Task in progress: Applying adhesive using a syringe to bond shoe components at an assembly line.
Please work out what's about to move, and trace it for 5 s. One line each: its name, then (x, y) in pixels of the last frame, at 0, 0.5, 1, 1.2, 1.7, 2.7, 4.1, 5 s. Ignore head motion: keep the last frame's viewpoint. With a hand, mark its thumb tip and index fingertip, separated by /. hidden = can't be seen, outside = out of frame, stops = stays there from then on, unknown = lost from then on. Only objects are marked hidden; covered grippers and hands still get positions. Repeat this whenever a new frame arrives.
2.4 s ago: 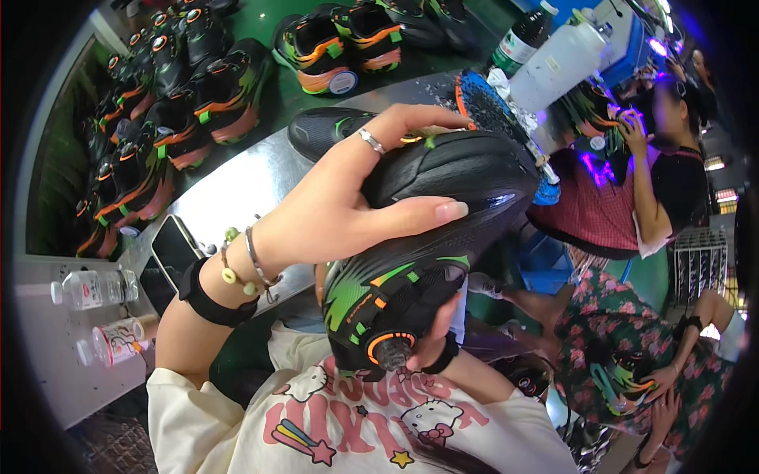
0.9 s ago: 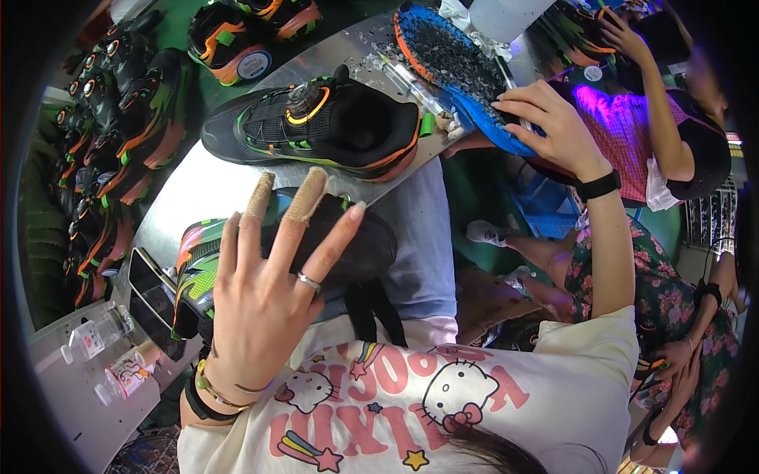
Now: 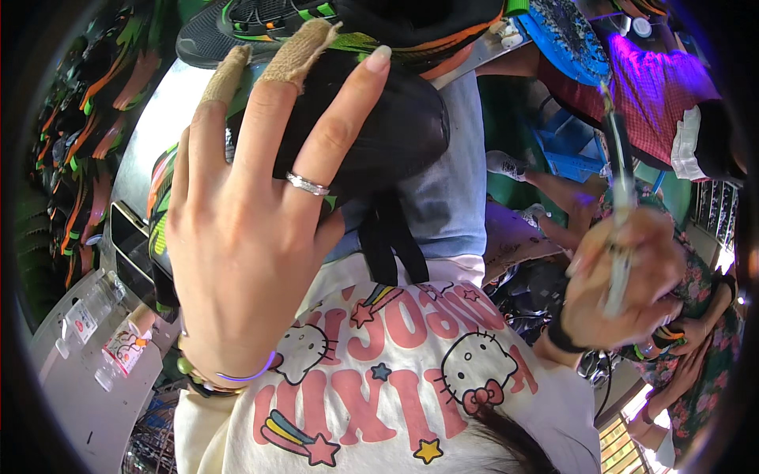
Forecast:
black sneaker with green and orange trim: (314, 148) (322, 138) (328, 131) (329, 132) (326, 128) (569, 230) (564, 278) (561, 255)
syringe with black adhesive: (620, 190) (512, 230) (509, 221) (508, 228) (505, 235) (650, 126) hidden hidden
left hand: (288, 190)/(366, 59) (300, 198)/(394, 73) (301, 192)/(400, 73) (293, 200)/(384, 83) (289, 194)/(377, 74) (462, 284)/(615, 116) (480, 292)/(715, 257) unknown
right hand: (674, 316)/(630, 245) (574, 339)/(501, 330) (579, 316)/(503, 315) (573, 325)/(503, 319) (571, 328)/(501, 325) (684, 282)/(613, 132) (671, 353)/(673, 186) (707, 317)/(640, 149)

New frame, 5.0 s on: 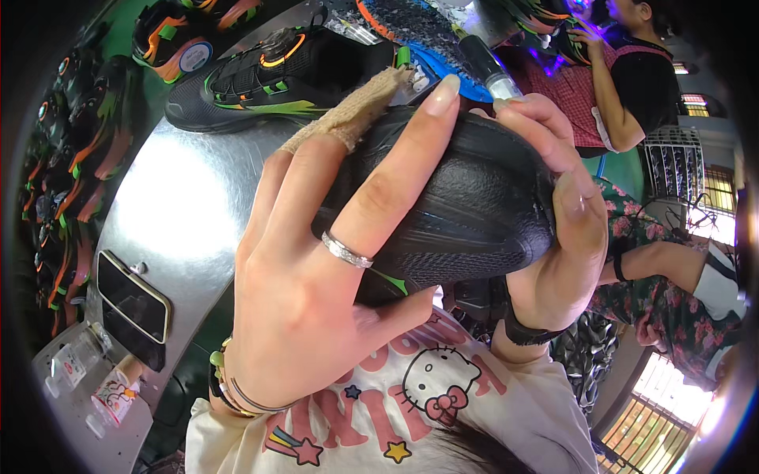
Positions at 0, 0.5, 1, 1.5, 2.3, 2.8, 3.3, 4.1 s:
black sneaker with green and orange trim: (433, 201) (428, 198) (383, 184) (390, 161) (389, 162) (392, 161) (397, 170) (399, 186)
syringe with black adhesive: (496, 81) (487, 69) (568, 177) (605, 265) (591, 245) (595, 253) (643, 232) (487, 110)
right hand: (575, 193)/(483, 121) (587, 151)/(472, 109) (555, 120)/(495, 123) (699, 348)/(592, 402) (683, 338)/(578, 391) (588, 305)/(564, 280) (668, 350)/(637, 333) (518, 157)/(485, 121)

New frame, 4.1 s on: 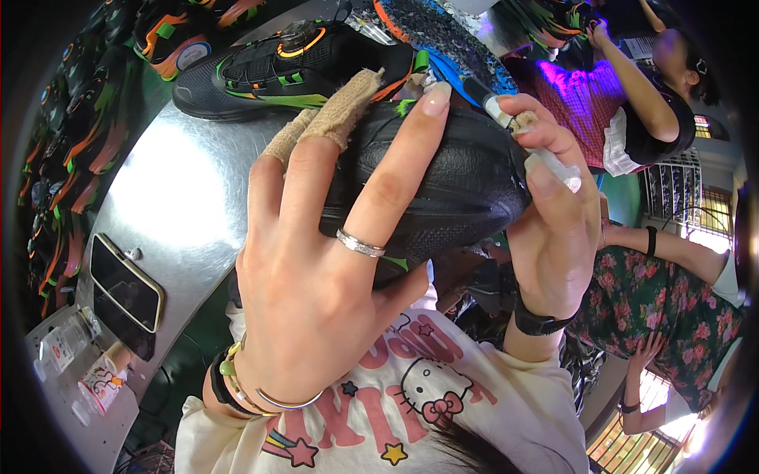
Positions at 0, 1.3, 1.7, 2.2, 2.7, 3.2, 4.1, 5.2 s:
black sneaker with green and orange trim: (415, 190) (277, 166) (223, 198) (182, 166) (211, 152) (213, 150) outside hidden
black sneaker with green and orange trim: (291, 73) (291, 73) (291, 73) (291, 73) (291, 73) (217, 70) outside hidden
syringe with black adhesive: (508, 121) (515, 92) (435, 9) hidden hidden hidden (438, 30) (438, 30)
left hand: (378, 255)/(414, 108) (242, 106)/(203, 34) (118, 136)/(147, 107) (131, 186)/(124, 172) (201, 242)/(152, 196) (240, 244)/(246, 227) (234, 228)/(225, 186) (243, 217)/(236, 174)
right hand: (536, 169)/(504, 131) (516, 124)/(524, 68) (462, 53)/(434, 33) (268, 267)/(262, 166) (320, 155)/(322, 100) (308, 122)/(257, 45) unknown

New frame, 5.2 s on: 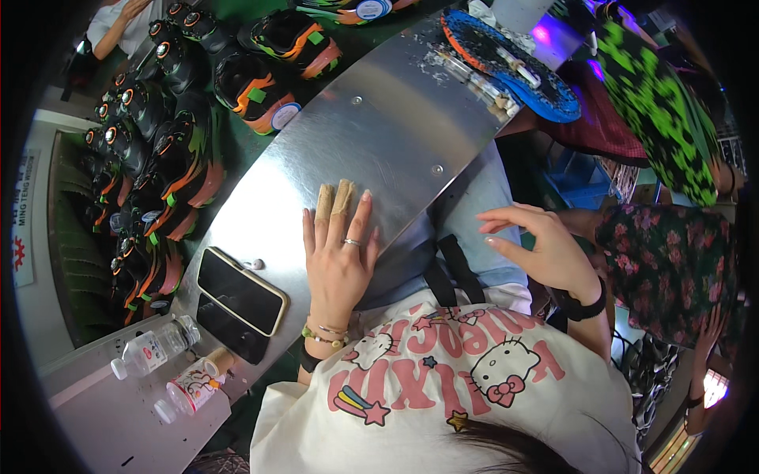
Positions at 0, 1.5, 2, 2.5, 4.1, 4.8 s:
black sneaker with green and orange trim: hidden (402, 155) (402, 151) (436, 192) (389, 246) (397, 227)
syringe with black adhesive: (512, 62) (512, 62) (512, 62) (512, 62) (511, 53) (607, 127)
left hand: (373, 229)/(370, 192) (375, 223)/(391, 172) (375, 229)/(388, 175) (301, 226)/(332, 178) (372, 195)/(345, 171) (411, 173)/(376, 150)
right hand: (493, 243)/(484, 219) (439, 225)/(465, 172) (431, 222)/(465, 168) (501, 265)/(505, 222) (524, 95)/(522, 76) (665, 118)/(617, 139)

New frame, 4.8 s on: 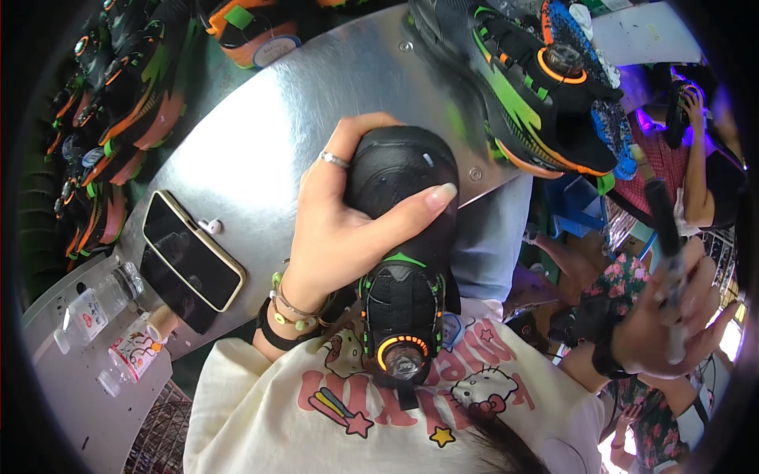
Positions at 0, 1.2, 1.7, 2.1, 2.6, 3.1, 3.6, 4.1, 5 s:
black sneaker with green and orange trim: (401, 255) (413, 241) (407, 239) (412, 253) (477, 312) (471, 316) (441, 291) (422, 292) (406, 307)
syringe with black adhesive: (670, 255) (572, 223) (572, 232) (651, 241) (644, 262) (682, 276) (627, 135) (609, 121) (619, 140)
left hand: (443, 192)/(402, 134) (440, 208)/(414, 132) (437, 211)/(409, 129) (453, 232)/(426, 135) (526, 320)/(542, 204) (518, 310)/(519, 201) (475, 266)/(471, 159) (432, 250)/(444, 190) (404, 256)/(399, 209)
right hand: (711, 274)/(665, 260) (707, 272)/(637, 287) (702, 318)/(631, 290) (687, 389)/(645, 325) (559, 428)/(568, 256) (638, 381)/(631, 286) (626, 137)/(630, 117) (608, 119)/(610, 109) (644, 148)/(621, 128)

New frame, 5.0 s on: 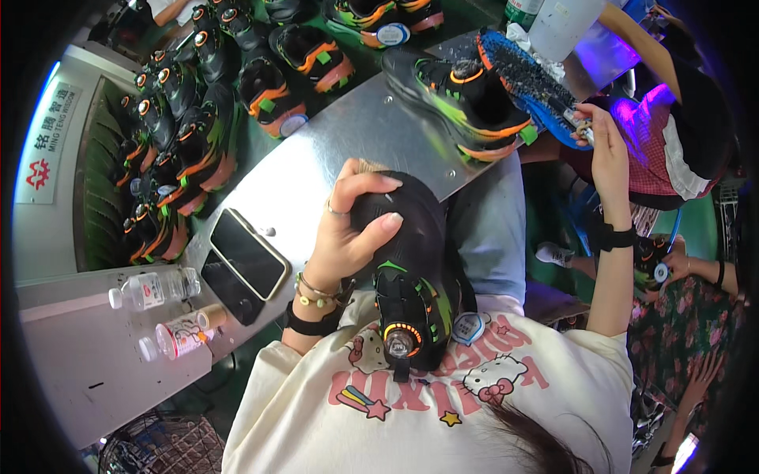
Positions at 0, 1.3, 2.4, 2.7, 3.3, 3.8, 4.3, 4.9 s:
black sneaker with green and orange trim: (409, 273) (352, 231) (356, 150) (350, 150) (344, 142) (354, 139) (500, 193) (503, 196)
black sneaker with green and orange trim: (460, 101) (460, 101) (474, 99) (478, 90) stops
syringe with black adhesive: (575, 118) (543, 97) stops
syringe with clear adhesive: hidden hidden hidden hidden (576, 152) (592, 167) (597, 162) (599, 175)
left hand: (399, 224)/(388, 186) (233, 159)/(218, 141) (418, 131)/(414, 119) (397, 97)/(420, 61) (382, 169)/(404, 91) (383, 159)/(400, 89) (509, 231)/(484, 197) (516, 231)/(501, 208)
right hand: (597, 114)/(577, 109) (569, 126)/(567, 113) (520, 154)/(511, 134) (527, 161)/(517, 139) (601, 192)/(586, 185) (604, 179)/(590, 169) (616, 180)/(598, 170) (624, 188)/(605, 172)

